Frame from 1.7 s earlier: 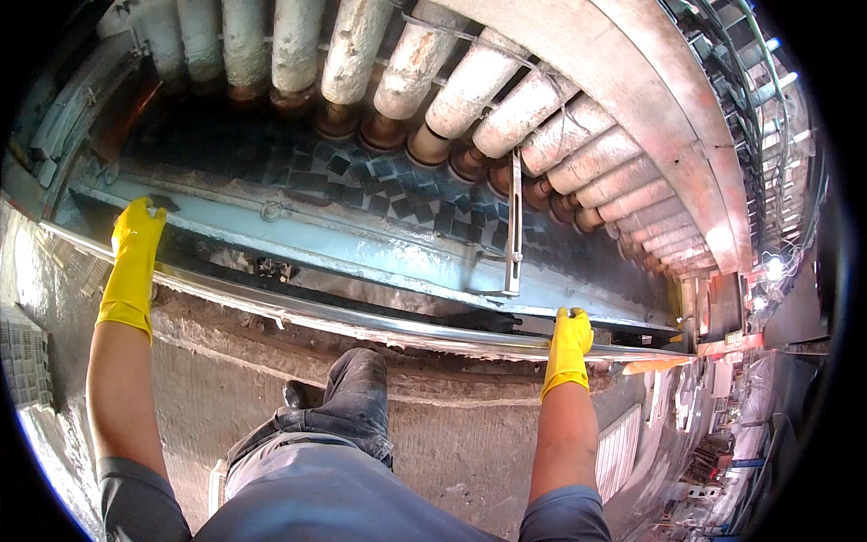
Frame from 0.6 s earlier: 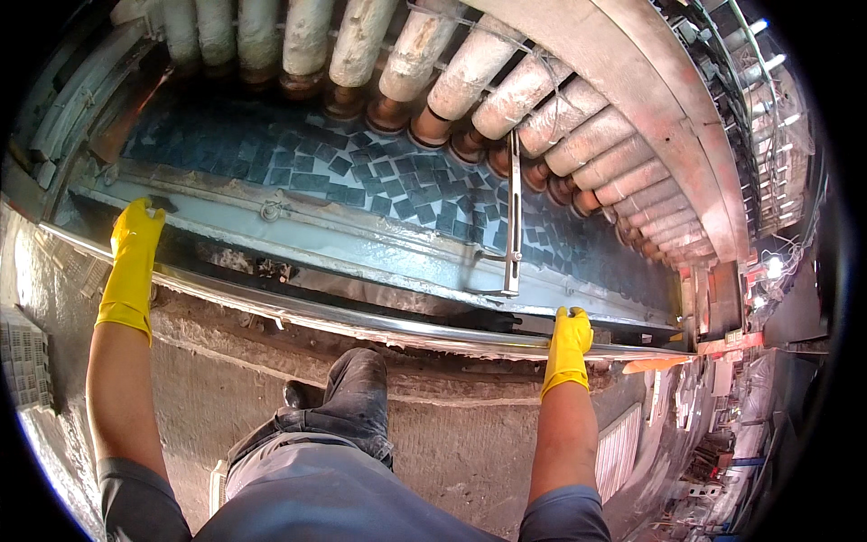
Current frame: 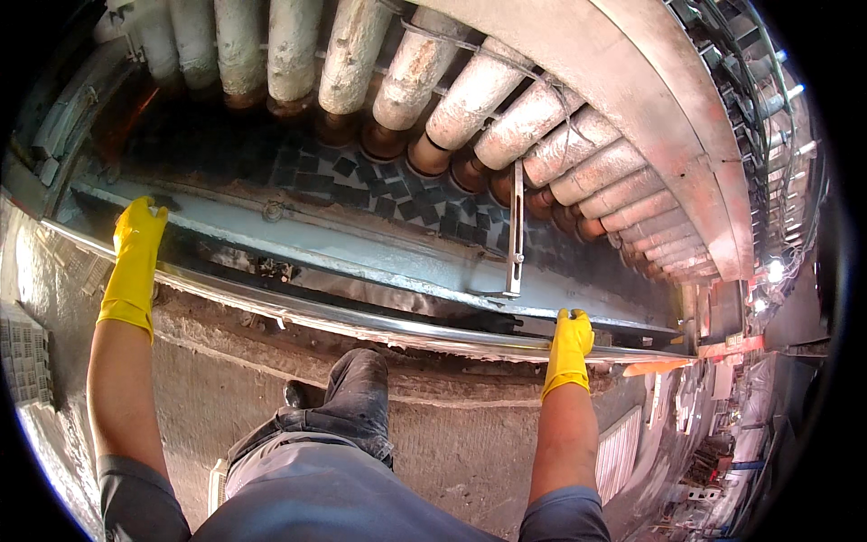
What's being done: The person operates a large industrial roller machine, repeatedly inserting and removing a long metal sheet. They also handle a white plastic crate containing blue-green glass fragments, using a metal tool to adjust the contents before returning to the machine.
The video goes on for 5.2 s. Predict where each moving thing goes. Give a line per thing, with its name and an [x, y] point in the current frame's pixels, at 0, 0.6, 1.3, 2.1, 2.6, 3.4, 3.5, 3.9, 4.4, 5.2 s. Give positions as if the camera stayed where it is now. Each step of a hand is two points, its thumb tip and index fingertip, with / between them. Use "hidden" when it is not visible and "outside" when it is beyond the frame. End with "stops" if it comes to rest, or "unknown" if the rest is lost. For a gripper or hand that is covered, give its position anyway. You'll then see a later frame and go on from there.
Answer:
left hand: [160, 210]/[147, 201] [165, 193]/[152, 184] [180, 159]/[167, 151] [189, 143]/[176, 137] [175, 168]/[161, 160] [163, 199]/[150, 189] [161, 204]/[148, 194] [157, 222]/[143, 212] [151, 240]/[137, 231] [150, 243]/[138, 234]
right hand: [563, 310]/[573, 313] [565, 295]/[574, 299] [566, 269]/[574, 274] [564, 257]/[573, 262] [564, 278]/[575, 283] [565, 298]/[573, 303] [566, 304]/[574, 308] [562, 319]/[569, 323] [560, 336]/[568, 339] [559, 336]/[567, 339]

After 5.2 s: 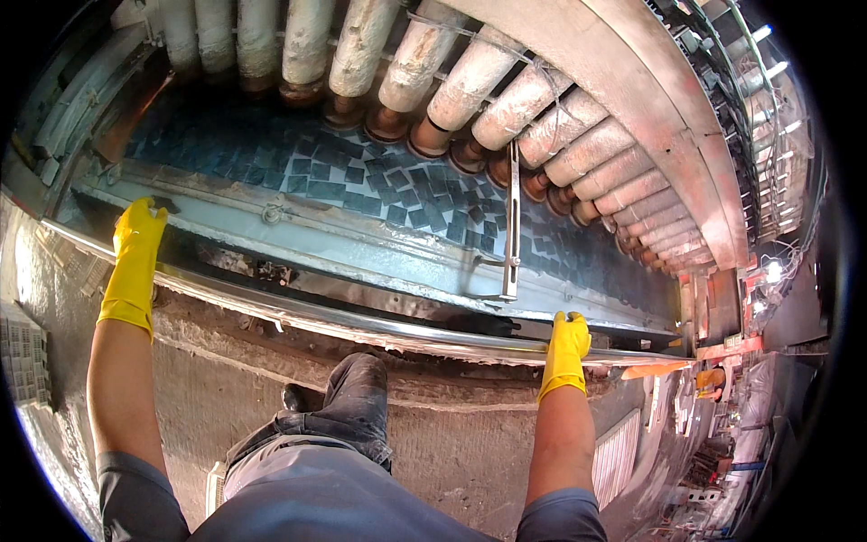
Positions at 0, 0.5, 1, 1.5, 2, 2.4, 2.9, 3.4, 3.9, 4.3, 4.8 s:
left hand: [160, 210]/[148, 203] [170, 181]/[157, 173] [172, 175]/[159, 166] [186, 148]/[173, 140] [197, 130]/[185, 123] [201, 122]/[190, 118] [193, 135]/[180, 130] [184, 156]/[171, 148] [181, 164]/[168, 155] [171, 183]/[159, 176] [165, 201]/[151, 191]
right hand: [560, 312]/[568, 316] [562, 285]/[572, 290] [563, 280]/[572, 286] [561, 259]/[572, 263] [561, 243]/[570, 250] [560, 236]/[570, 241] [561, 248]/[571, 255] [563, 268]/[571, 275] [565, 275]/[573, 281] [562, 290]/[570, 296] [561, 307]/[570, 312]

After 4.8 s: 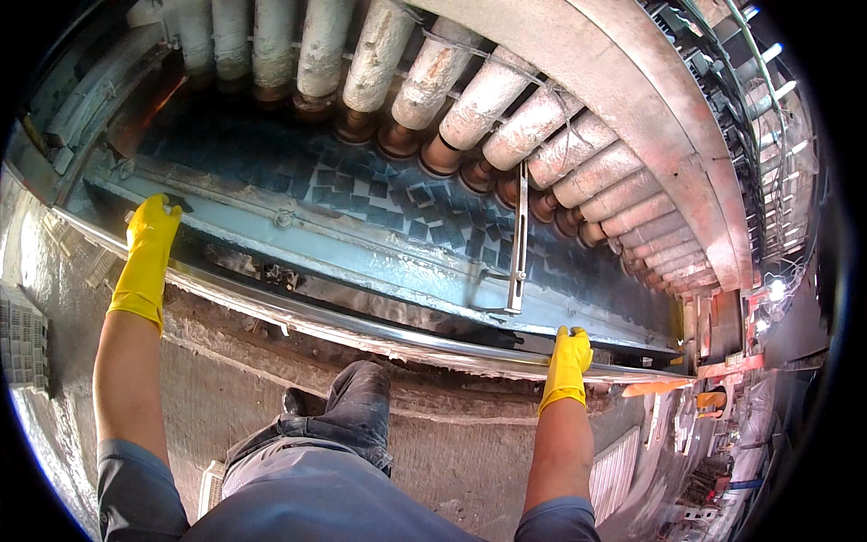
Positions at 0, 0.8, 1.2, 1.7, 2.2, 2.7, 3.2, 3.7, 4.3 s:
left hand: [174, 208]/[160, 197] [170, 222]/[157, 212] [175, 196]/[164, 188] [183, 181]/[172, 174] [190, 166]/[178, 158] [197, 146]/[186, 141] [197, 125]/[190, 122] [481, 222]/[478, 209] [471, 224]/[461, 208]
right hand: [563, 327]/[572, 331] [558, 340]/[568, 343] [562, 317]/[570, 322] [565, 301]/[574, 307] [565, 291]/[573, 297] [566, 267]/[575, 274] [558, 244]/[569, 250] [548, 242]/[558, 236] [533, 514]/[530, 515]

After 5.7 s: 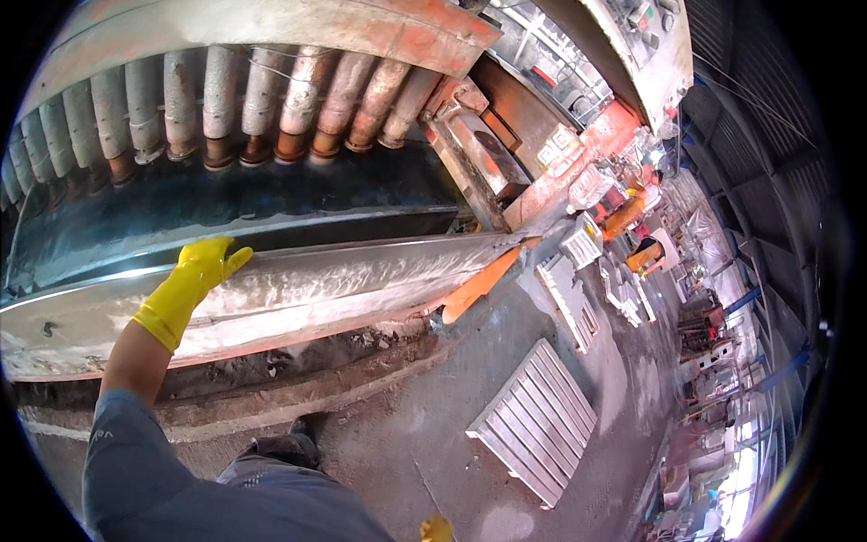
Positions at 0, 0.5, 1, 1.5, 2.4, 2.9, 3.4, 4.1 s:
left hand: [249, 253]/[229, 245] [305, 240]/[283, 231] [256, 229]/[233, 221] [245, 229]/[222, 225] [241, 226]/[219, 222] [241, 222]/[219, 221] [238, 219]/[217, 217] [252, 219]/[232, 211]
right hand: [423, 515]/[426, 510] [467, 341]/[465, 335] [441, 233]/[441, 234] [433, 234]/[435, 246] [433, 238]/[429, 235] [430, 243]/[427, 242] [448, 253]/[427, 235] [429, 217]/[419, 214]

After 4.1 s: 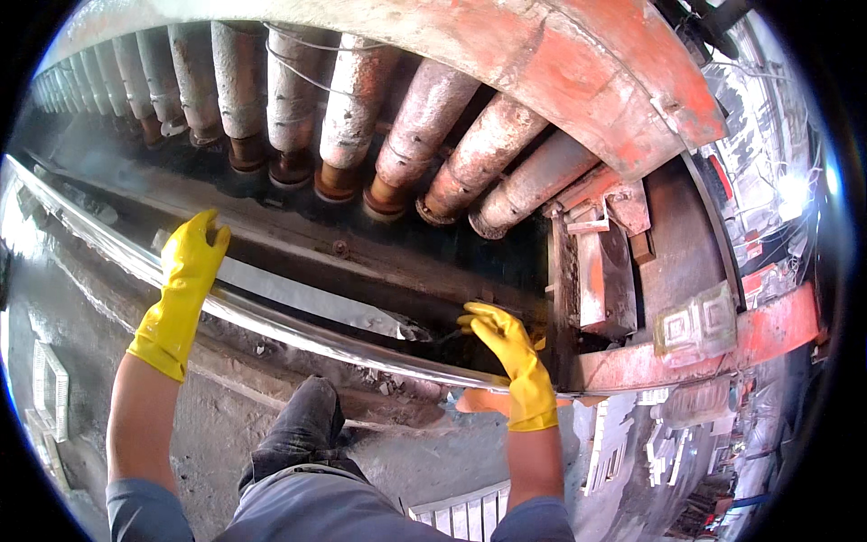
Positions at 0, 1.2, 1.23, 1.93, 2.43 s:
small dark glass tile: hidden hidden hidden [435, 275] [476, 341]
left hand: [224, 230]/[212, 212] [228, 267]/[215, 246] [229, 267]/[217, 247] [227, 275]/[216, 257] [227, 259]/[216, 243]
right hand: [475, 323]/[468, 310] [418, 276]/[428, 253] [419, 277]/[429, 254] [433, 277]/[441, 271] [496, 329]/[491, 330]

